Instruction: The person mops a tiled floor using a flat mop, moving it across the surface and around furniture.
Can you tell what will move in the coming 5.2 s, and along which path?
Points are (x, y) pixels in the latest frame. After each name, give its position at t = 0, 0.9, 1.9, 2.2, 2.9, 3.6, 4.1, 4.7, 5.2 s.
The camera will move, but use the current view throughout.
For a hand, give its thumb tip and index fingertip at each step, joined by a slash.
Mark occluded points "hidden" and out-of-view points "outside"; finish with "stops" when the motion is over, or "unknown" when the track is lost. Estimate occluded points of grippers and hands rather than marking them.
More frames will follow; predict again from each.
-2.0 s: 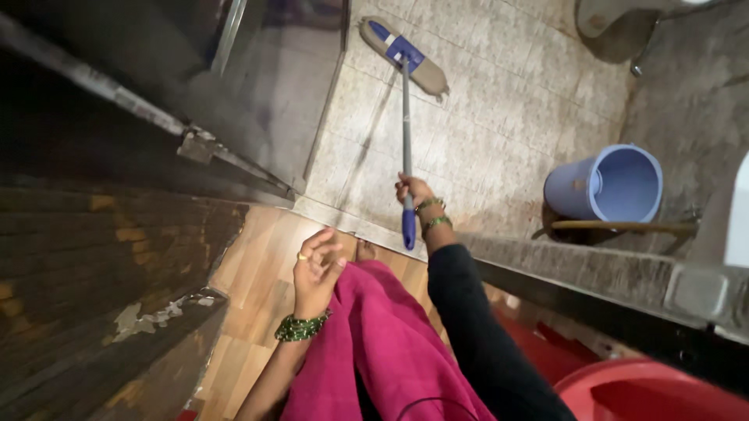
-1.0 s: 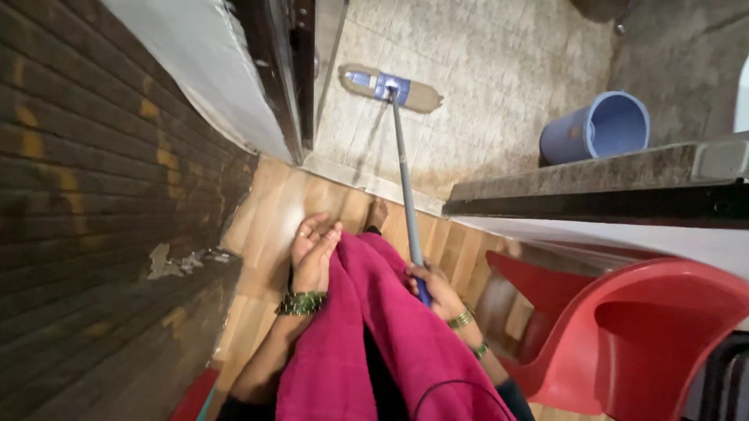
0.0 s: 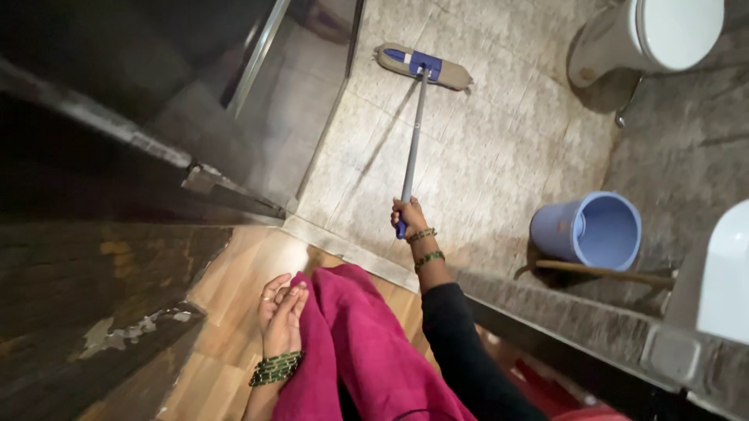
flat mop with gray pole and blue head: (418, 125) (352, 244) (393, 146) (409, 127) (346, 267) (365, 211) (402, 135) (368, 224) (313, 304)
left hand: (294, 292)/(287, 277) (306, 364)/(304, 356) (369, 251)/(383, 238) (391, 219)/(406, 205) (307, 416)/(325, 400) (338, 331)/(339, 338) (396, 242)/(398, 222) (343, 337)/(338, 325) outside
right hand: (393, 198)/(400, 198) (313, 327)/(307, 328) (360, 230)/(354, 227) (394, 189)/(378, 193) (326, 301)/(312, 309) (328, 256)/(335, 267) (374, 185)/(375, 192) (332, 258)/(332, 265) (274, 340)/(274, 341)

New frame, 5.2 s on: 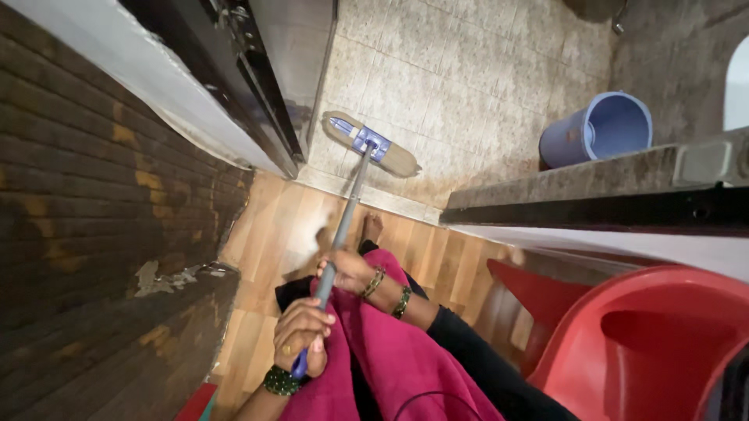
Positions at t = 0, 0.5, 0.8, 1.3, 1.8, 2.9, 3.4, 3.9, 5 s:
flat mop with gray pole and blue head: (352, 200) (387, 101) (428, 41) (422, 75) (375, 175) (508, 69) (512, 77) (428, 179) (421, 49)
left hand: (319, 332)/(320, 338) (364, 210)/(365, 214) (409, 142)/(412, 132) (410, 178)/(413, 158) (310, 249)/(304, 248) (467, 153)/(469, 132) (473, 153)/(473, 133) (360, 248)/(362, 236) (417, 145)/(413, 139)
right hand: (321, 253)/(321, 253) (354, 169)/(354, 170) (398, 110)/(417, 105) (393, 134)/(405, 131) (322, 210)/(319, 213) (453, 124)/(477, 118) (453, 127)/(459, 127) (366, 196)/(362, 199) (390, 123)/(407, 113)

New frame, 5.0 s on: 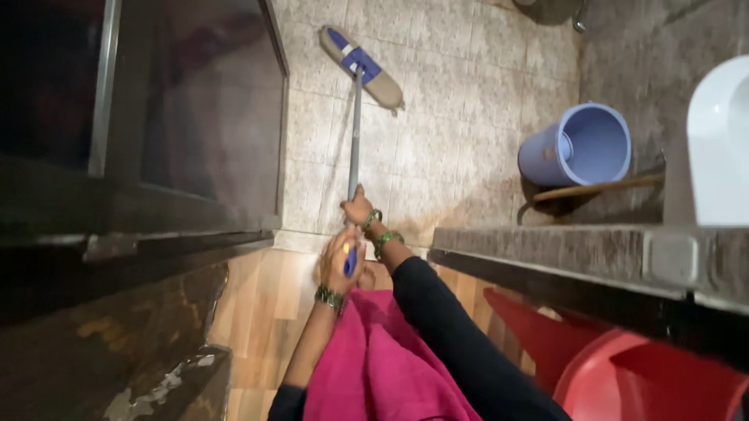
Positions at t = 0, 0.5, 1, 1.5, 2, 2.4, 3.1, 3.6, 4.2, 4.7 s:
flat mop with gray pole and blue head: (356, 133) (352, 129) (302, 305) (287, 312) (316, 177) (343, 109) (324, 246) (284, 345) (326, 204) (352, 104)
left hand: (364, 245)/(358, 238) (369, 242)/(365, 239) outside outside (293, 286)/(289, 288) (345, 220)/(337, 204) (318, 404)/(313, 390) outside (322, 336)/(315, 340) (365, 211)/(355, 194)
right hand: (342, 203)/(359, 187) (345, 206)/(353, 194) (304, 321)/(296, 333) (280, 354)/(289, 352) (299, 227)/(306, 223) (326, 168)/(331, 167) (311, 301)/(312, 297) (270, 403)/(269, 403) (314, 272)/(314, 273) (341, 172)/(341, 172)

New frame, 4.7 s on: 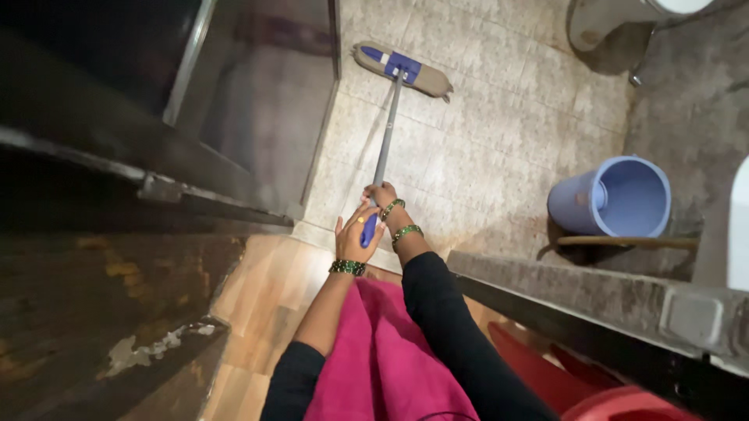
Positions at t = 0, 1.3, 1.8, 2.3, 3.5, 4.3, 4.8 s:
flat mop with gray pole and blue head: (390, 125) (322, 281) (380, 162) (384, 184) (428, 220) (432, 227) (377, 299)
left hand: (384, 227)/(378, 209) outside (369, 260)/(364, 260) (384, 301)/(376, 295) (407, 330)/(398, 333) (398, 340)/(393, 335) outside
right hand: (366, 186)/(366, 186) (292, 339)/(292, 347) (348, 207)/(346, 211) (363, 225)/(362, 235) (381, 245)/(383, 251) (387, 246)/(388, 258) (312, 315)/(313, 320)

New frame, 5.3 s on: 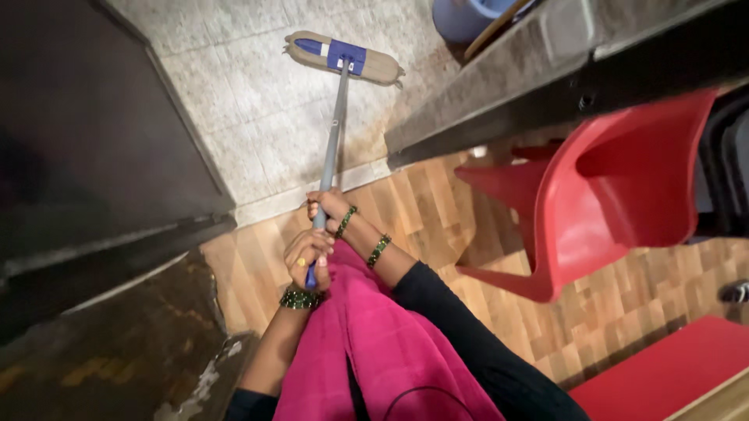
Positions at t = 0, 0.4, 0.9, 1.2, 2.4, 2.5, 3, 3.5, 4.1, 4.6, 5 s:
flat mop with gray pole and blue head: (335, 123) (363, 38) (343, 122) (276, 245) (256, 47) (257, 65) (247, 221) (227, 204) (221, 95) (231, 197) (230, 238)
left hand: (321, 252)/(323, 257) (379, 145)/(378, 142) (351, 244)/(355, 239) outside (307, 154)/(307, 153) (309, 171)/(309, 170) (277, 367)/(281, 362) (271, 356)/(271, 362) (296, 199)/(289, 200) (270, 338)/(271, 334) outside
right hand: (307, 195)/(309, 195) (342, 109)/(346, 112) (328, 165)/(325, 175) (255, 290)/(261, 289) (274, 123)/(275, 124) (276, 137)/(277, 137) (256, 290)/(255, 293) (236, 288)/(248, 282) (250, 155)/(259, 163) (248, 263)/(254, 267) (242, 328)/(248, 326)

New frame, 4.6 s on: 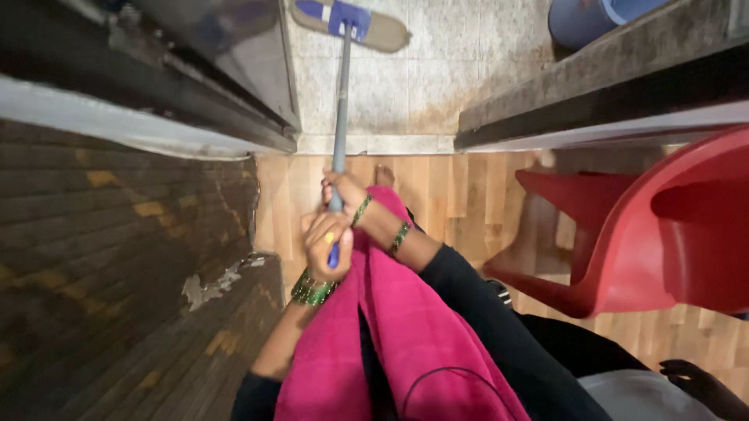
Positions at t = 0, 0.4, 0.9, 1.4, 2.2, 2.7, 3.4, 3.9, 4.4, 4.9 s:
flat mop with gray pole and blue head: (343, 94) (329, 133) outside (377, 32) (401, 103) (448, 30) (429, 88) (450, 69) (485, 3) (457, 59)
left hand: (349, 229)/(349, 226) (316, 300)/(313, 308) (383, 126)/(379, 125) (391, 152)/(388, 149) (370, 219)/(364, 225) (439, 124)/(440, 119) (438, 197)/(429, 203) (456, 191)/(443, 196) (477, 109)/(474, 106) (453, 186)/(451, 183)
right hand: (324, 171)/(327, 177) (301, 227)/(306, 228) (348, 79)/(351, 91) (363, 98)/(360, 111) (354, 158)/(356, 172) (409, 79)/(413, 91) (411, 141)/(409, 151) (419, 141)/(426, 147) (446, 65)/(450, 75) (421, 123)/(424, 132)

